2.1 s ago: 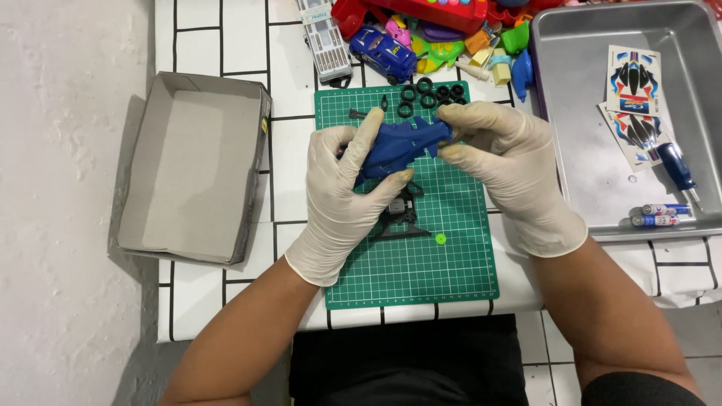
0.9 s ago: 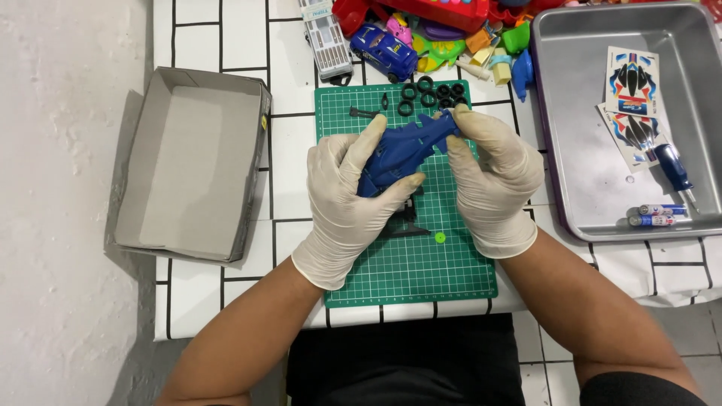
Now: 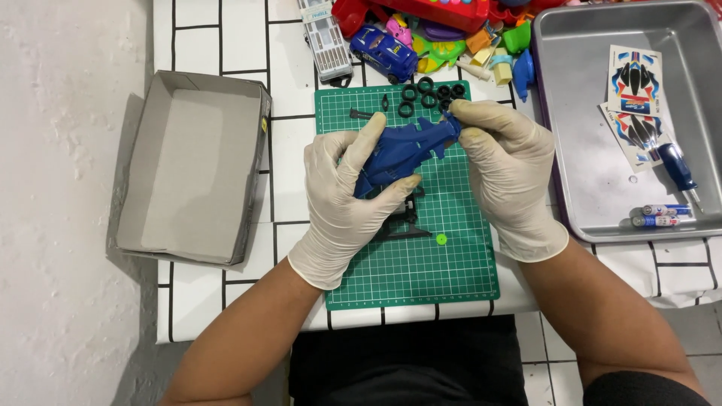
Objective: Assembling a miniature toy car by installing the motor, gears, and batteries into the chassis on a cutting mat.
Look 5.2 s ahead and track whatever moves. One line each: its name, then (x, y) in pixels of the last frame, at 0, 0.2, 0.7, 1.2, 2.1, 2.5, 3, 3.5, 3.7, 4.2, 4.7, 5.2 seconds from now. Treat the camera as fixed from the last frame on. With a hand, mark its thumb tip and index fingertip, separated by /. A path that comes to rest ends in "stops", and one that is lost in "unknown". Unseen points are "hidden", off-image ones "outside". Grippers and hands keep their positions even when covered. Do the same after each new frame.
blue toy car body shell: (404, 152) (404, 151) (402, 152) (401, 153) (398, 154) (396, 151) (394, 138) (410, 163) (394, 140) (383, 129) (424, 128) (415, 186)
left hand: (418, 170)/(377, 122) (415, 170)/(375, 121) (414, 171)/(375, 121) (415, 171)/(376, 122) (406, 168)/(377, 120) (409, 169)/(377, 119) (395, 161)/(369, 102) (399, 174)/(405, 157) (384, 156)/(388, 142) (388, 156)/(379, 144) (364, 146)/(366, 120) (384, 164)/(372, 132)
right hand: (463, 135)/(465, 108) (463, 138)/(460, 111) (464, 143)/(458, 115) (463, 145)/(459, 118) (451, 153)/(445, 126) (450, 150)/(448, 118) (442, 128)/(442, 95) (442, 120)/(432, 105) (445, 116)/(436, 96) (389, 176)/(398, 128) (422, 172)/(425, 121) (405, 215)/(416, 170)

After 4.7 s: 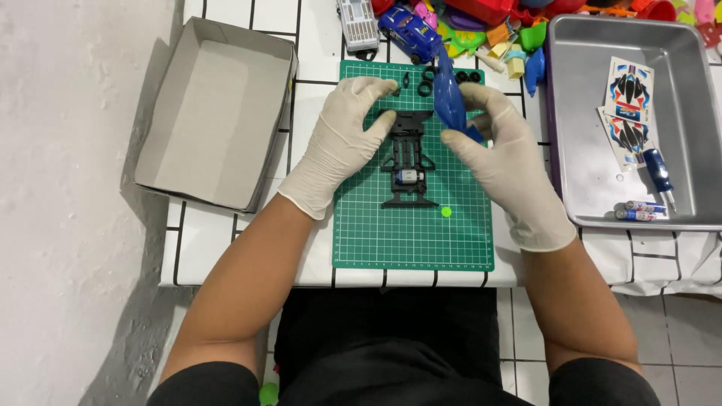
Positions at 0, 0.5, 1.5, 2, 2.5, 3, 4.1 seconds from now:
blue toy car body shell: (450, 99) (432, 157) (465, 155) stops
blue and white AA battery: (645, 206) (645, 206) (645, 206) (645, 206) (645, 206) (645, 206) (420, 139)
left hand: (391, 112)/(395, 87) (403, 135)/(394, 105) (362, 84)/(364, 82) (379, 100)/(383, 86) (384, 87)/(383, 71) (383, 79)/(382, 65) (394, 124)/(397, 98)
right hand: (447, 136)/(455, 90) (423, 179)/(436, 140) (478, 129)/(486, 105) (452, 86)/(446, 81) (512, 71)/(506, 68) (664, 175)/(647, 171) (426, 145)/(419, 133)

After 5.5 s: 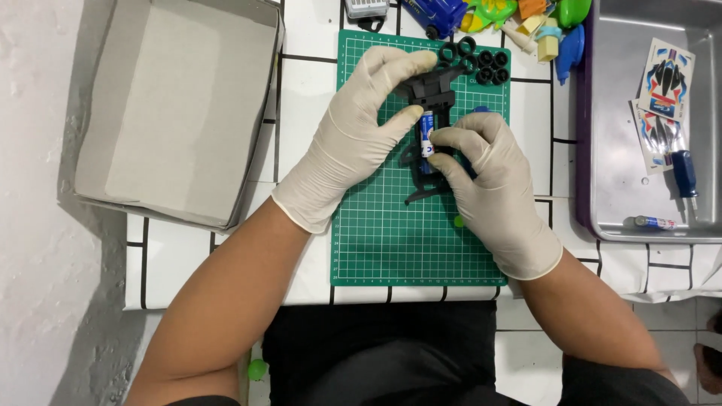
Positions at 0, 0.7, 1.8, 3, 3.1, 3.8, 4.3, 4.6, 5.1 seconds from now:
black toy car chassis with motor: (431, 133) (436, 116) (438, 112) (449, 117) (453, 120) (442, 113) (436, 108) (434, 107) (440, 116)
blue and white AA battery: (426, 133) (435, 117) (432, 109) (443, 103) (447, 107) (435, 100) (429, 97) (429, 97) (434, 110)
blue and white AA battery: (654, 222) (654, 222) (654, 222) (653, 220) (652, 219) (576, 150) (454, 105) (447, 97) (449, 105)
left hand: (415, 107)/(432, 58) (432, 110)/(433, 61) (434, 110)/(437, 57) (456, 109)/(444, 54) (463, 111)/(451, 57) (448, 105)/(431, 42) (437, 107)/(434, 55) (434, 106)/(431, 56) (450, 128)/(458, 77)
right hand: (433, 154)/(433, 138) (444, 133)/(446, 126) (438, 129)/(436, 126) (676, 221)/(661, 215) (664, 220)/(653, 211) (572, 164)/(577, 122) (449, 106)/(472, 91) (438, 108)/(461, 83) (452, 112)/(499, 94)

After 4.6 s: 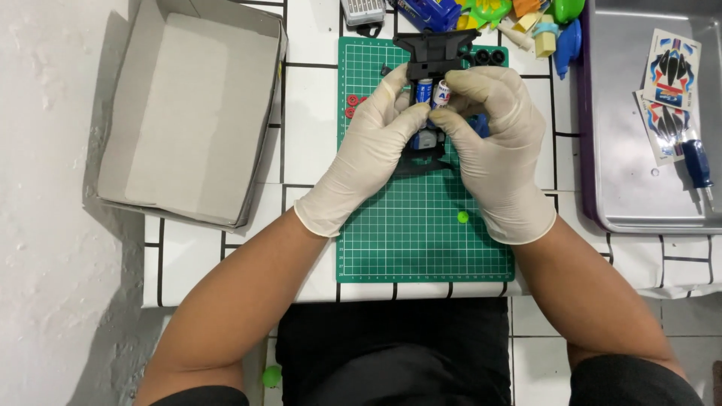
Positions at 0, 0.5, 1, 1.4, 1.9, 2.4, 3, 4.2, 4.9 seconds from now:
black toy car chassis with motor: (429, 106) (434, 112) (445, 126) (444, 130) (443, 130) (445, 129) (443, 124) (428, 112) (435, 113)
blue and white AA battery: (423, 96) (427, 106) (437, 122) (437, 126) (436, 128) (438, 125) (435, 121) (423, 105) (456, 105)
blue and white AA battery: (441, 96) (443, 107) (455, 127) (454, 130) (454, 131) (456, 131) (454, 125) hidden (505, 128)
left hand: (429, 105)/(426, 58) (444, 125)/(450, 75) (452, 141)/(442, 74) (450, 147)/(441, 78) (451, 147)/(444, 80) (451, 146)/(434, 76) (451, 143)/(436, 71) (422, 106)/(422, 57) (423, 104)/(433, 62)
right hand: (432, 106)/(451, 80) (445, 109)/(488, 88) (472, 105)/(479, 94) (462, 105)/(474, 101) (456, 107)/(475, 101) (460, 108)/(470, 92) (464, 101)/(475, 71) (466, 117)/(448, 115) (459, 120)/(471, 128)

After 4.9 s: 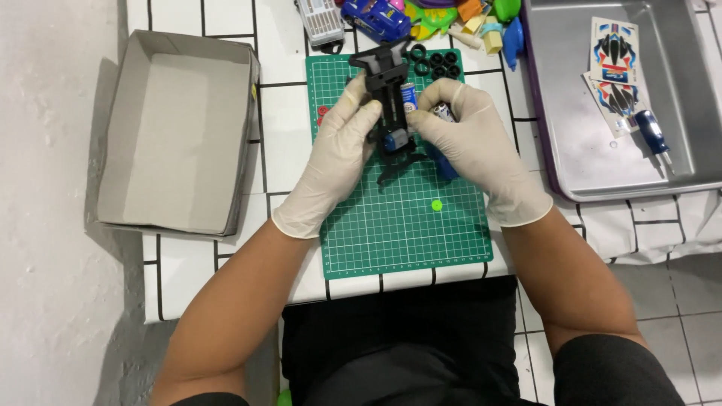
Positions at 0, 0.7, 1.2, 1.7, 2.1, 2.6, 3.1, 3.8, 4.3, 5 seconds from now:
black toy car chassis with motor: (391, 111) (352, 92) (305, 71) (333, 81) (345, 85) (359, 95) (364, 100) (372, 105) stops
blue and white AA battery: (408, 101) (606, 128) (613, 128) stops
blue and white AA battery: (444, 113) (564, 146) (636, 165) stops
small black plastic clip: (356, 83) (356, 83) (356, 83) (368, 80) (380, 77) (396, 72) (372, 89) (375, 91) (370, 97) (376, 95)
left hand: (378, 103)/(384, 67) (335, 79)/(351, 50) (278, 58)/(283, 24) (313, 68)/(320, 35) (327, 70)/(337, 41) (338, 79)/(347, 46) (344, 82)/(356, 54) (345, 88)/(360, 64) (351, 88)/(368, 66) (363, 95)/(365, 64)
right hand: (412, 113)/(422, 119) (616, 142)/(618, 138) (491, 86)/(483, 67) (408, 84)/(381, 70) (375, 94)/(372, 81) (419, 66)/(410, 57) (394, 95)/(388, 95) (391, 100)/(388, 85) (386, 104)/(381, 90) (389, 101)/(389, 86)

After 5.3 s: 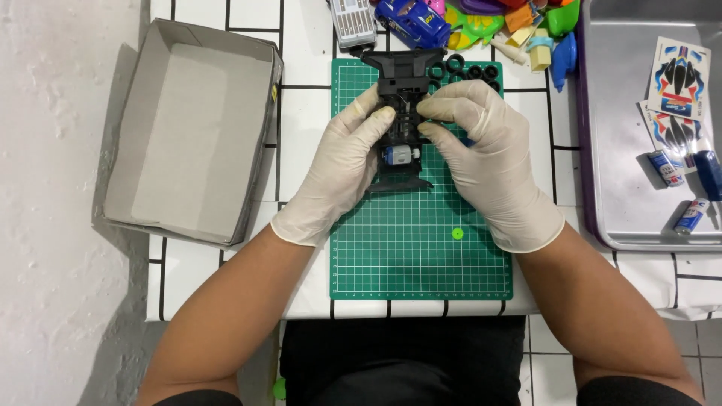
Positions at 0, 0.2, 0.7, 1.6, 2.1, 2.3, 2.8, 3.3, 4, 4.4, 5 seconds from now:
black toy car chassis with motor: (400, 124) (401, 124) (401, 125) (397, 126) (403, 135) (402, 136) (412, 136) (409, 165) stops
small black plastic clip: (405, 118) (406, 119) (403, 119) (399, 120) (403, 128) (402, 129) (414, 131) (406, 150) (405, 151) (409, 156) (409, 156)
left hand: (390, 111)/(396, 77) (389, 111)/(398, 79) (381, 106)/(396, 82) (380, 107)/(398, 78) (389, 112)/(413, 86) (389, 111)/(414, 86) (364, 93)/(387, 63) (306, 83)/(311, 46) (320, 79)/(337, 55) (358, 114)/(359, 103) (357, 127)/(357, 124)
right hand: (421, 122)/(421, 109) (422, 121)/(421, 112) (419, 122)/(422, 103) (415, 128)/(423, 99) (410, 126)/(411, 115) (411, 125)/(411, 115) (420, 134)/(415, 122) (412, 154)/(407, 141) (412, 157)/(407, 142) (439, 121)/(436, 113) (450, 117)/(446, 112)

